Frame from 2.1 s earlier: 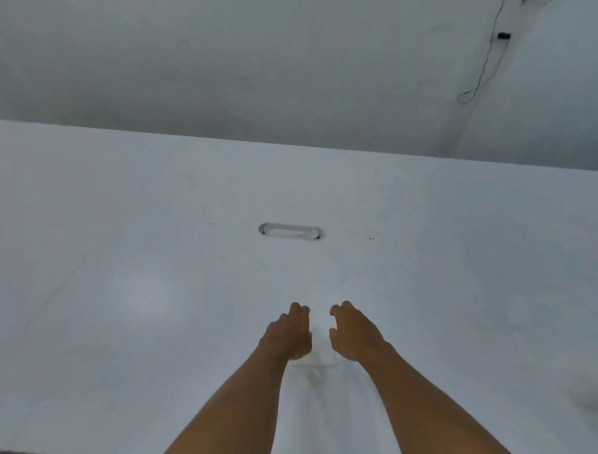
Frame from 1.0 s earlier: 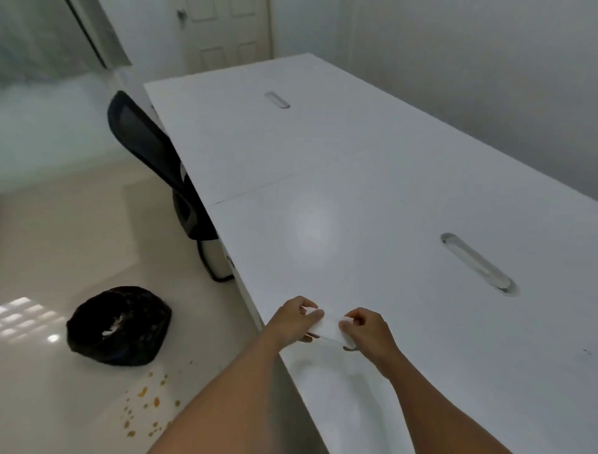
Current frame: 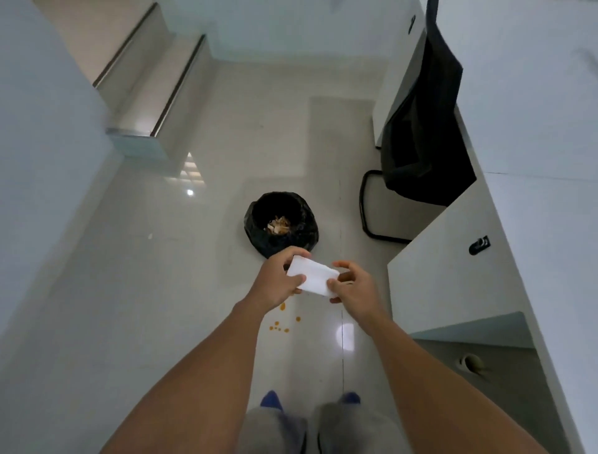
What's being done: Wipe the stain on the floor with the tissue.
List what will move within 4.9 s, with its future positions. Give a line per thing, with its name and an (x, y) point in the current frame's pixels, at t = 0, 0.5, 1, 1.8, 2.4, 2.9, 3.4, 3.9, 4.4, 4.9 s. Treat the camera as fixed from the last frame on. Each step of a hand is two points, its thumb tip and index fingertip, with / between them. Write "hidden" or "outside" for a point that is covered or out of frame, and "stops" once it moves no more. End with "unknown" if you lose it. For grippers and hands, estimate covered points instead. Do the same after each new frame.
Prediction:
white paper tissue: (313, 276) (303, 287) (312, 295) (314, 297) (315, 298) (297, 320) (295, 325) (288, 323) (273, 333) (281, 326)
left hand: (302, 277)/(311, 258) (298, 292)/(299, 282) (307, 297)/(305, 287) (288, 301)/(284, 293) (268, 340)/(249, 318) (267, 342)/(245, 322) (268, 342)/(245, 324) (267, 348)/(247, 324) stops
right hand: (331, 281)/(333, 266) (312, 288)/(312, 278) (321, 296)/(320, 289) (310, 308)/(315, 294) (302, 305)/(315, 292) (290, 338)/(296, 316) (289, 343)/(295, 321) (281, 340)/(288, 318) (271, 351)/(269, 332) (272, 344)/(277, 322)

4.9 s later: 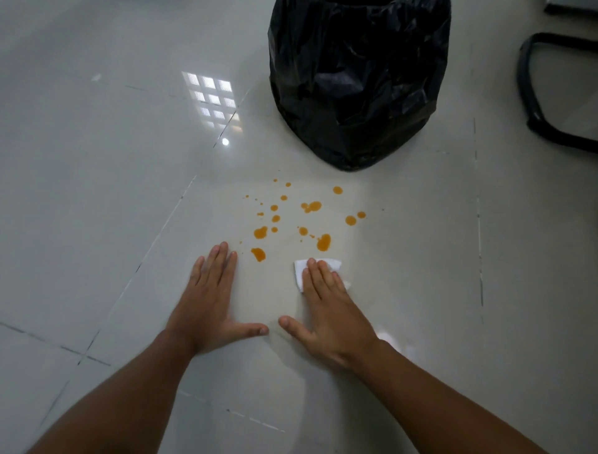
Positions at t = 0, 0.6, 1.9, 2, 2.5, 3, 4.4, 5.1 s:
white paper tissue: (318, 274) (322, 302) (306, 285) (306, 282) (265, 270) (256, 251) (250, 221) (244, 180)
left hand: (267, 326)/(231, 258) (269, 328)/(233, 258) (268, 323)/(233, 253) (268, 321)/(233, 251) (259, 305)/(218, 240) (245, 295)/(217, 243) (257, 298)/(218, 242) (257, 302)/(219, 244)
right hand: (283, 318)/(307, 264) (303, 357)/(313, 301) (309, 350)/(296, 292) (308, 349)/(295, 292) (259, 319)/(249, 278) (236, 285)/(237, 252) (228, 254)/(236, 221) (223, 207)/(239, 180)

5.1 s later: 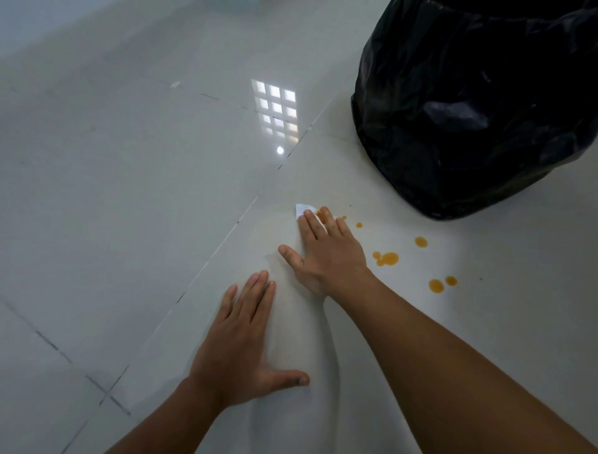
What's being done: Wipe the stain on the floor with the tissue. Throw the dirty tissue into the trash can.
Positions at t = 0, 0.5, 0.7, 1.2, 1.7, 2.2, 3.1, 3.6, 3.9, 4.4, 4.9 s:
white paper tissue: (311, 215) (362, 205) (360, 227) (402, 252) (341, 236) (364, 246) (458, 250) (414, 286) (414, 303) (406, 306) (409, 290)
right hand: (283, 244)/(304, 212) (342, 234)/(359, 205) (343, 262)/(357, 227) (380, 295)/(399, 252) (318, 276)/(338, 236) (344, 288)/(360, 246) (445, 278)/(449, 252) (401, 325)/(395, 284) (431, 303)/(421, 278) (411, 316)/(398, 281) (411, 287)/(419, 288)

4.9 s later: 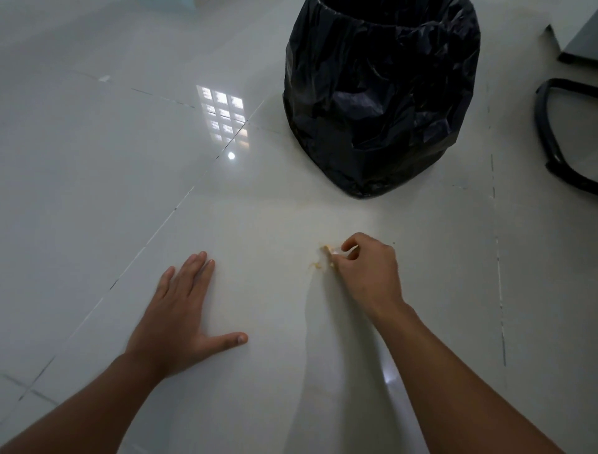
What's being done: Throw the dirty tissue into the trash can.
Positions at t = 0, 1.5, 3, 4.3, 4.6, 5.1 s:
white paper tissue: (333, 255) (345, 248) (242, 251) (334, 297) (299, 303) (338, 314)
left hand: (245, 335)/(211, 266) (245, 333)/(209, 268) (226, 322)/(209, 245) (224, 334)/(179, 268) stops
right hand: (334, 251)/(341, 251) (351, 253)/(346, 247) (251, 255)/(243, 251) (352, 300)/(337, 292) (301, 309)/(298, 311) (343, 320)/(348, 333)

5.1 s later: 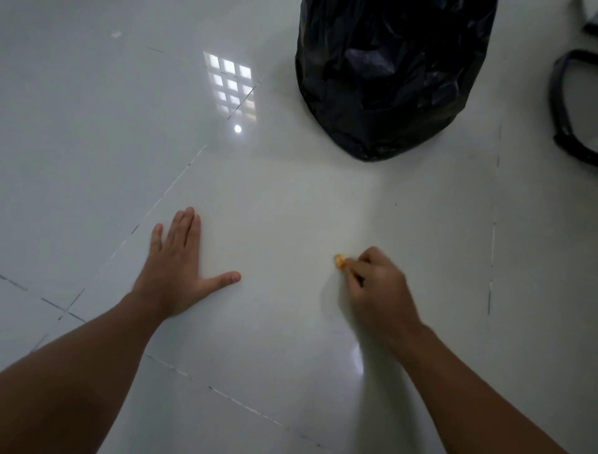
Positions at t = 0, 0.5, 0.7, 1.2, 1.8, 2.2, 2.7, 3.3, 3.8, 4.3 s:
white paper tissue: (341, 261) (380, 224) (364, 197) (230, 247) (358, 192) (258, 207) (331, 219) (306, 333) (278, 289) (284, 188)
left hand: (237, 273)/(194, 218) (245, 267)/(196, 215) (246, 266)/(196, 217) (247, 282)/(198, 218) (248, 286)/(203, 218) (238, 299)/(201, 216) (230, 299)/(198, 221) (231, 300)/(199, 224) (232, 302)/(201, 225) (233, 300)/(205, 227)
right hand: (345, 266)/(350, 279) (389, 225)/(386, 233) (379, 200)/(375, 207) (243, 248)/(236, 248) (372, 200)/(371, 208) (279, 225)/(270, 213) (337, 224)/(333, 223) (317, 336)/(310, 331) (293, 292)/(282, 290) (291, 196)/(294, 204)

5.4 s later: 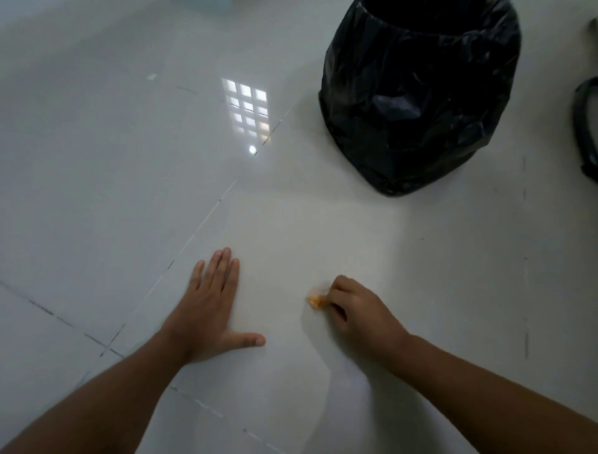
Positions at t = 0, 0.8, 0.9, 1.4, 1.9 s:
white paper tissue: (316, 301) (365, 279) (379, 249) (497, 105) outside
left hand: (264, 337)/(233, 261) (316, 287)/(299, 234) (334, 264)/(316, 217) (456, 92)/(448, 28) (439, 17)/(413, 2)
right hand: (325, 305)/(321, 308) (373, 281)/(360, 280) (390, 251)/(377, 252) (491, 104)/(505, 94) outside

